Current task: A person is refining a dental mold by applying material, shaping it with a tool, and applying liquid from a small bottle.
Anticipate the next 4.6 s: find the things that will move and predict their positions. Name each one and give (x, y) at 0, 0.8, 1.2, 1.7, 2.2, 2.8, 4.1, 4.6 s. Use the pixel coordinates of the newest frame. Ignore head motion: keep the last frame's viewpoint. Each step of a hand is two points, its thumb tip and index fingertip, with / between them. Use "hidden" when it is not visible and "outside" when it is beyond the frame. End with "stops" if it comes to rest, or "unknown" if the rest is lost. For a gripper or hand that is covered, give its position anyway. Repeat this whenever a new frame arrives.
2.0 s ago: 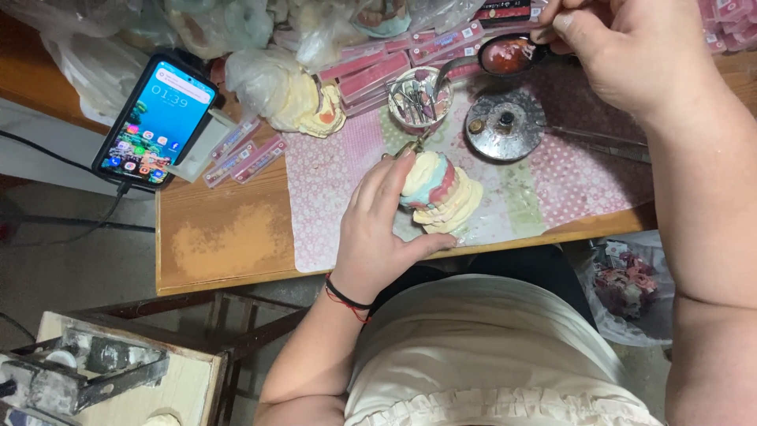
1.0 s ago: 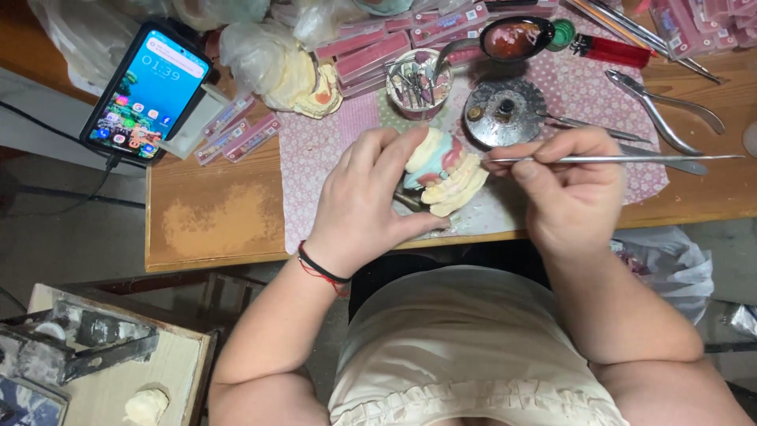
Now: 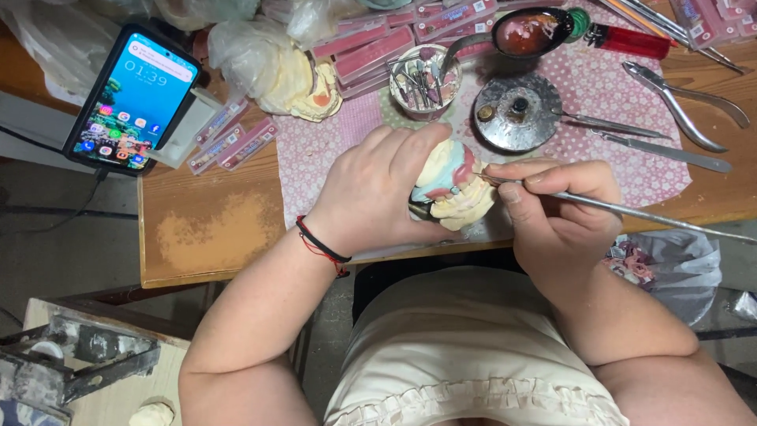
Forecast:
long double-ended metal wax carving tool: (620, 209) (605, 213) (603, 217) (602, 218) (604, 212) (608, 211) (607, 185) (605, 178)
right hand: (507, 185)/(537, 189) (503, 185)/(536, 190) (501, 187)/(534, 191) (501, 191)/(532, 194) (501, 186)/(530, 188) (497, 191)/(528, 193) (505, 181)/(527, 179) (505, 176)/(528, 174)

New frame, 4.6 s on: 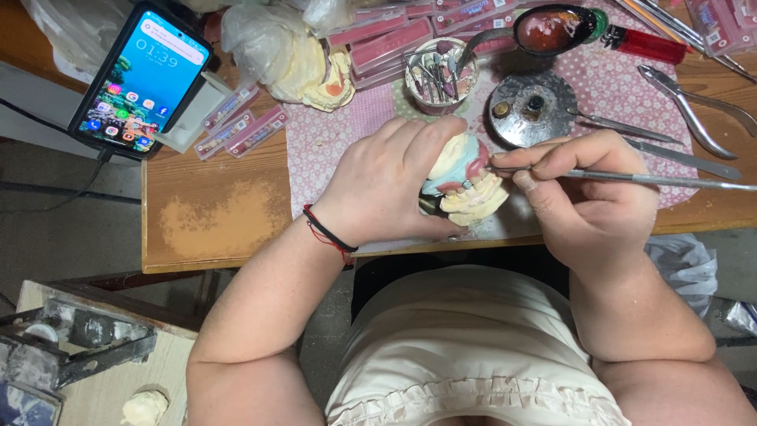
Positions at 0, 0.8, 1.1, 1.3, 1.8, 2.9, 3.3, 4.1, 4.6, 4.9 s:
long double-ended metal wax carving tool: (625, 178) (622, 152) (623, 150) (624, 138) (636, 182) (627, 194) (627, 189) (626, 197) (626, 189) (627, 180)
right hand: (521, 172)/(545, 171) (526, 165)/(556, 156) (525, 162)/(556, 156) (534, 161)/(561, 150) (528, 166)/(561, 170) (516, 172)/(550, 174) (521, 170)/(556, 172) (524, 168)/(545, 175) (521, 167)/(545, 169) (522, 161)/(547, 167)

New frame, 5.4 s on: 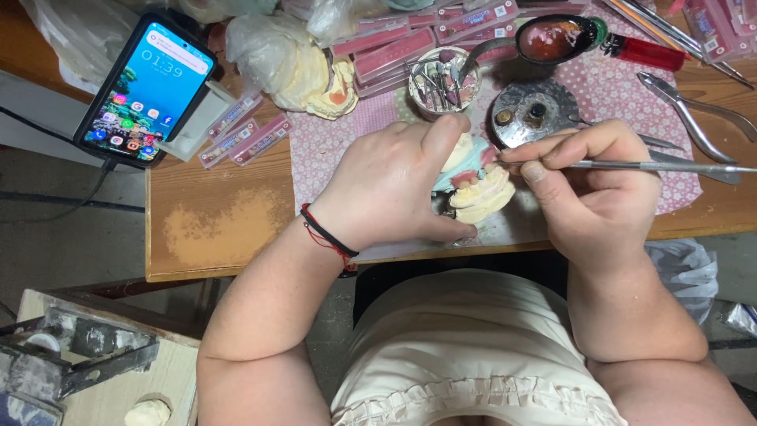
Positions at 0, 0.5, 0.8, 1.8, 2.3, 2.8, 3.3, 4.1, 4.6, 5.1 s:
long double-ended metal wax carving tool: (632, 166) (634, 160) (634, 160) (627, 168) (627, 170) (626, 176) (622, 204) (620, 208) (620, 210) (624, 185)
right hand: (529, 161)/(558, 162) (530, 163)/(562, 161) (530, 163)/(562, 161) (521, 167)/(552, 165) (519, 169)/(552, 167) (522, 168)/(553, 169) (518, 178)/(552, 184) (518, 183)/(552, 188) (517, 185)/(553, 192) (530, 177)/(564, 173)

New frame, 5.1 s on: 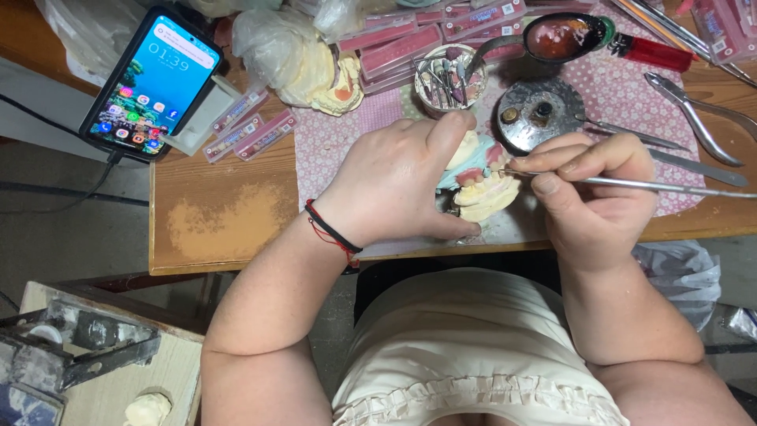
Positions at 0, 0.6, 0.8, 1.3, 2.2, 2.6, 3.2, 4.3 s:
plaster dental model with pink and blue wax denture: (478, 176) (475, 181) (462, 180) (455, 181) (460, 187) (461, 187) (461, 192) (463, 232)
long double-ended metal wax carving tool: (633, 185) (690, 138) (666, 156) (598, 190) outside outside outside (662, 106)
left hand: (465, 230)/(462, 131) (460, 233)/(467, 128) (445, 231)/(458, 128) (436, 233)/(452, 131) (433, 237)/(465, 139) (431, 231)/(470, 140) (426, 230)/(469, 142) (471, 257)/(462, 187)
right hand: (537, 175)/(571, 172) (586, 154)/(613, 147) (566, 166)/(590, 164) (527, 170)/(541, 169) (615, 0)/(631, 5) outside outside (675, 112)/(674, 90)

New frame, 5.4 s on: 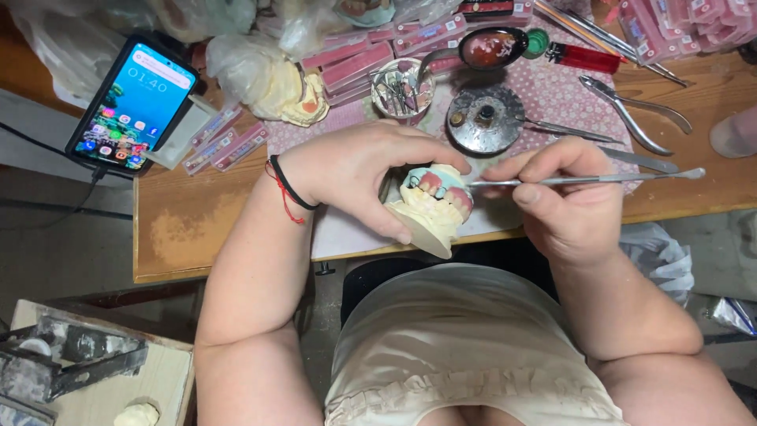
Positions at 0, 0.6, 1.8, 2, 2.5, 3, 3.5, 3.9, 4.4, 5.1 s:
plaster dental model with pink and blue wax denture: (432, 207) (422, 203) stops
long double-ended metal wax carving tool: (587, 179) (572, 181) (556, 173) (559, 179) (559, 194) (558, 201) (565, 189) (564, 190) (561, 194) (564, 184)
left hand: (414, 243)/(468, 174) (407, 234)/(459, 172) (399, 232)/(456, 166) (401, 232)/(456, 166) (400, 228)/(454, 170) (400, 230)/(454, 168) (397, 227)/(456, 167) (397, 227)/(456, 168) (400, 230)/(456, 170) (396, 221)/(455, 167)
right hand: (518, 191)/(529, 179) (496, 195)/(526, 180) (499, 187)/(523, 169) (502, 190)/(527, 174) (492, 200)/(519, 186) (492, 206)/(517, 192) (493, 192)/(520, 179) (494, 196)/(521, 182) (497, 200)/(522, 185) (498, 190)/(525, 176)

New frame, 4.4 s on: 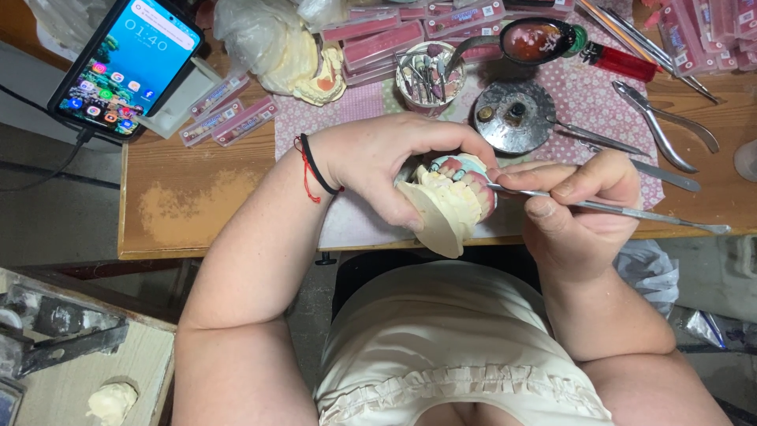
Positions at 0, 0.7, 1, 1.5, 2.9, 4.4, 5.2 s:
long double-ended metal wax carving tool: (608, 207) (612, 196) (611, 185) (622, 156) (614, 184) (713, 92) hidden
left hand: (424, 229)/(490, 170) (420, 219)/(490, 166) (420, 224)/(492, 167) (422, 226)/(491, 168) (423, 217)/(488, 159) (414, 220)/(488, 166) (433, 231)/(484, 147)
right hand: (535, 207)/(564, 193) (537, 196)/(567, 184) (527, 190)/(562, 175) (540, 176)/(564, 158) (554, 183)/(579, 170) (625, 56)/(679, 57) (696, 118)/(706, 112)

